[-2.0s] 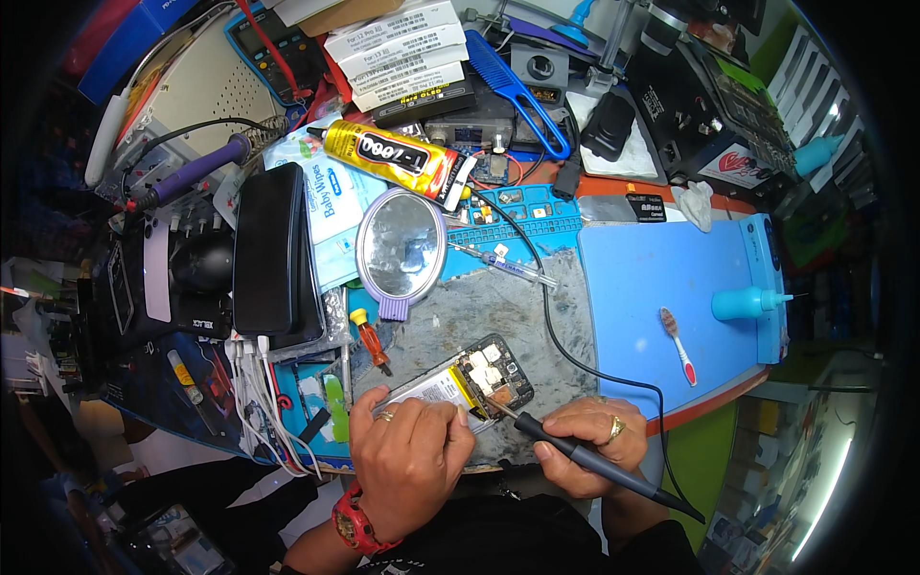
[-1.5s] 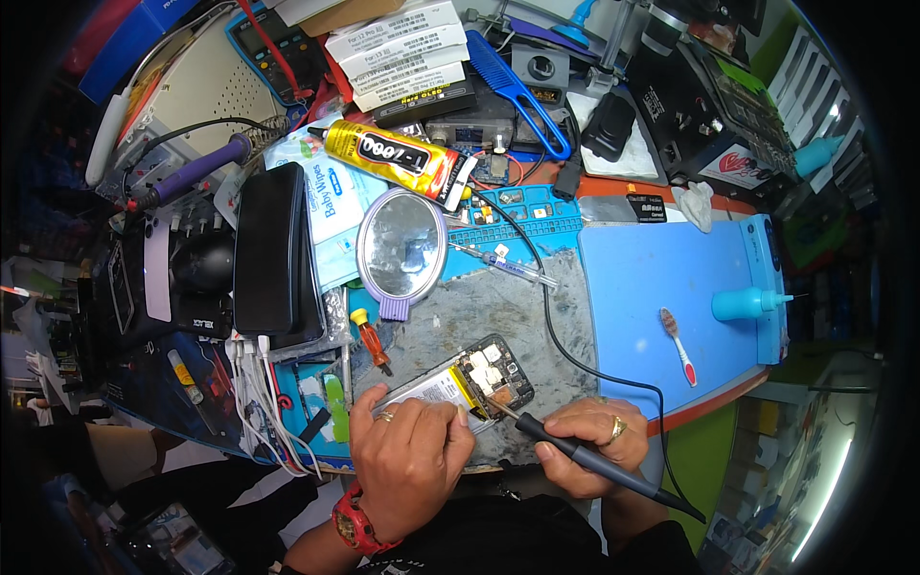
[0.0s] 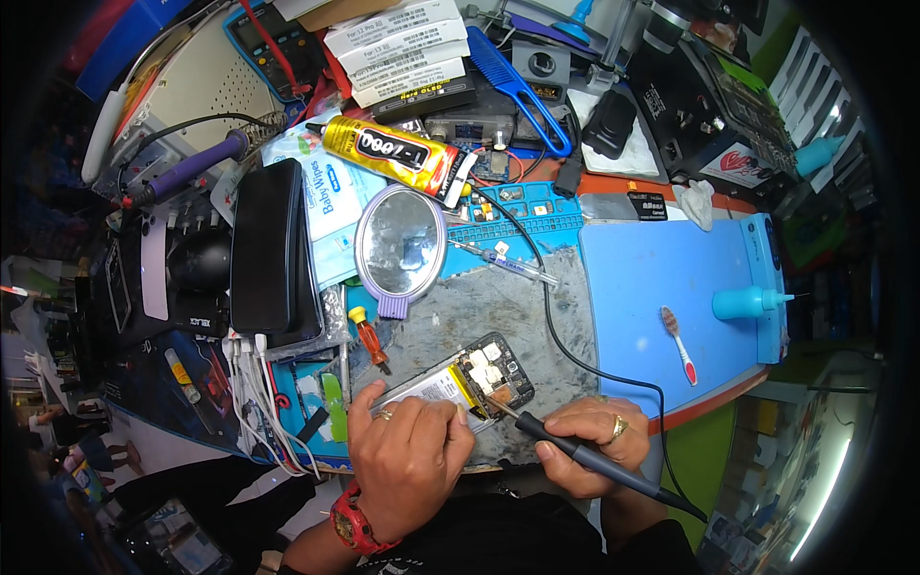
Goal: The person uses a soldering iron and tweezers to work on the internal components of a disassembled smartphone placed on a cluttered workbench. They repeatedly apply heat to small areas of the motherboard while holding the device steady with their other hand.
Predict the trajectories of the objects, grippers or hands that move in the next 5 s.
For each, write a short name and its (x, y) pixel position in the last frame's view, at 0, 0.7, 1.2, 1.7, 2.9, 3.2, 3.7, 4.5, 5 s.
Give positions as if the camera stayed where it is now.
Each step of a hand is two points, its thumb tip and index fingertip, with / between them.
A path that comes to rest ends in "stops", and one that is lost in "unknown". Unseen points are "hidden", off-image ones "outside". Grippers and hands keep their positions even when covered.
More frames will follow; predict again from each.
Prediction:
right hand: (534, 444)/(552, 425) (534, 443)/(552, 424) (539, 441)/(555, 426) (539, 441)/(553, 426) (538, 440)/(554, 427) (540, 440)/(554, 427) (542, 439)/(558, 424) (512, 472)/(526, 446) (508, 451)/(520, 428)

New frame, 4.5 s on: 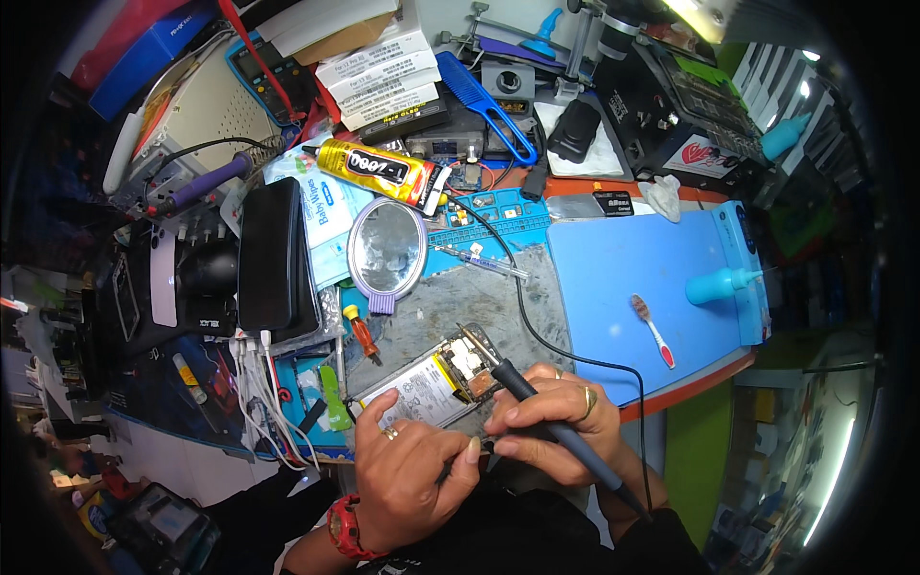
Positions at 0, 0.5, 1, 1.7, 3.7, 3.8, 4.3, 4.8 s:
grey-handled soldering iron: (553, 424) (542, 415) (554, 391) (567, 423) (562, 424) (562, 423) (567, 420) hidden
left hand: (466, 446)/(460, 454) (471, 443)/(468, 431) (451, 426)/(451, 421) (445, 409)/(442, 399) stops
right hand: (493, 450)/(503, 422) (488, 430)/(496, 406) (507, 401)/(507, 368) (528, 420)/(544, 404) (528, 426)/(531, 407) (528, 426)/(532, 407) (530, 424)/(538, 404) unknown

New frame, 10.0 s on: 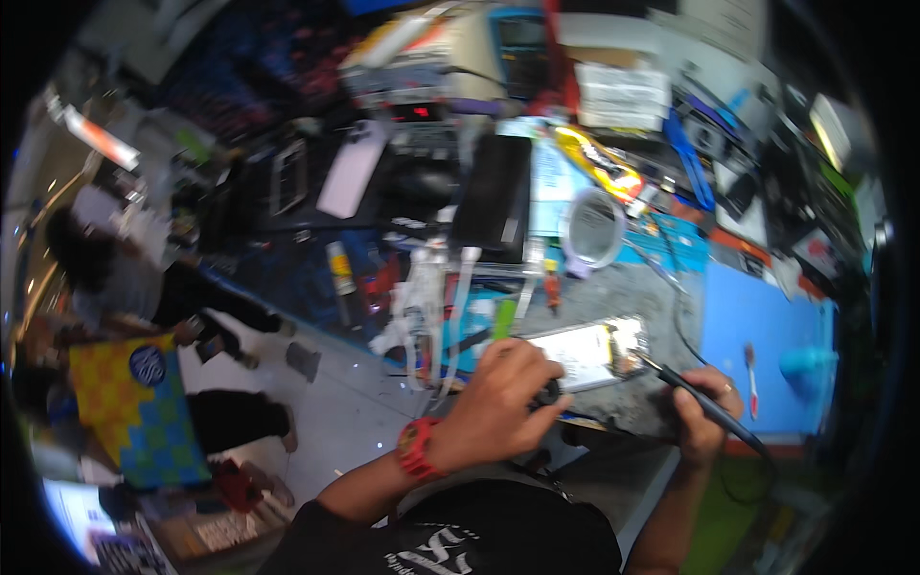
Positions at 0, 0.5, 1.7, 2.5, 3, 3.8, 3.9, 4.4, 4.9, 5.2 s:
grey-handled soldering iron: (704, 402) (723, 391) (713, 408) (685, 449) (684, 444) (682, 436) (684, 432) (703, 407) (688, 430) (685, 434)
small dark coil of solder wire: (546, 394) hidden (502, 376) (553, 431) (547, 430) hidden hidden hidden hidden hidden
left hand: (560, 405)/(557, 379) (574, 397)/(570, 377) (522, 375)/(528, 360) (559, 436)/(568, 423) (558, 441)/(564, 429) (610, 440)/(628, 408) (613, 434)/(621, 417) (591, 386)/(593, 385) stops
right hand: (679, 393)/(686, 382) (702, 381)/(705, 370) (694, 392)/(702, 378) (622, 466)/(655, 427) (627, 448)/(658, 415) (635, 428)/(655, 413) (637, 424)/(656, 408) (674, 404)/(688, 355) (663, 420)/(681, 406) (659, 422)/(677, 408)

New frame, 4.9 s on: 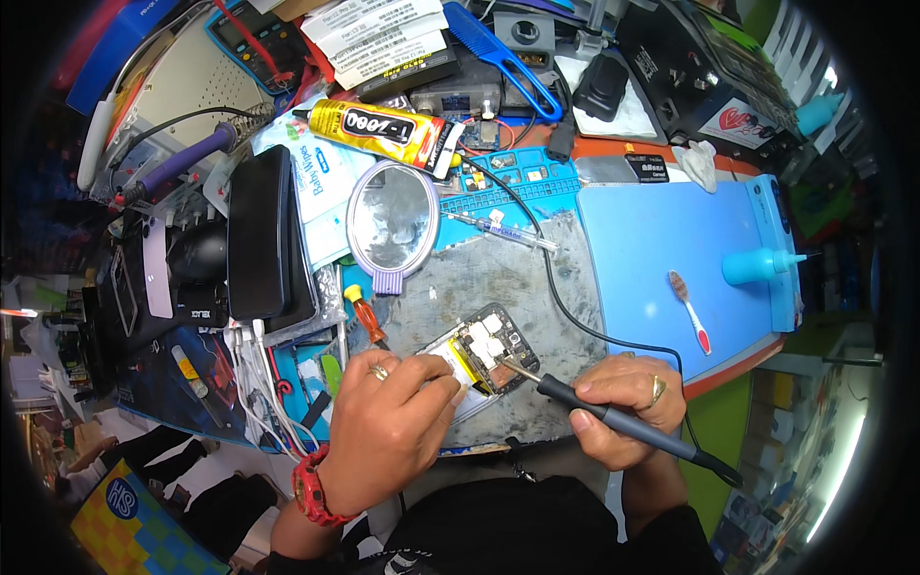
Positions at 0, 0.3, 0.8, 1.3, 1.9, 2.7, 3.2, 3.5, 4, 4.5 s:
right hand: (568, 410)/(582, 392) (562, 414)/(576, 397) (555, 415)/(566, 399) stops

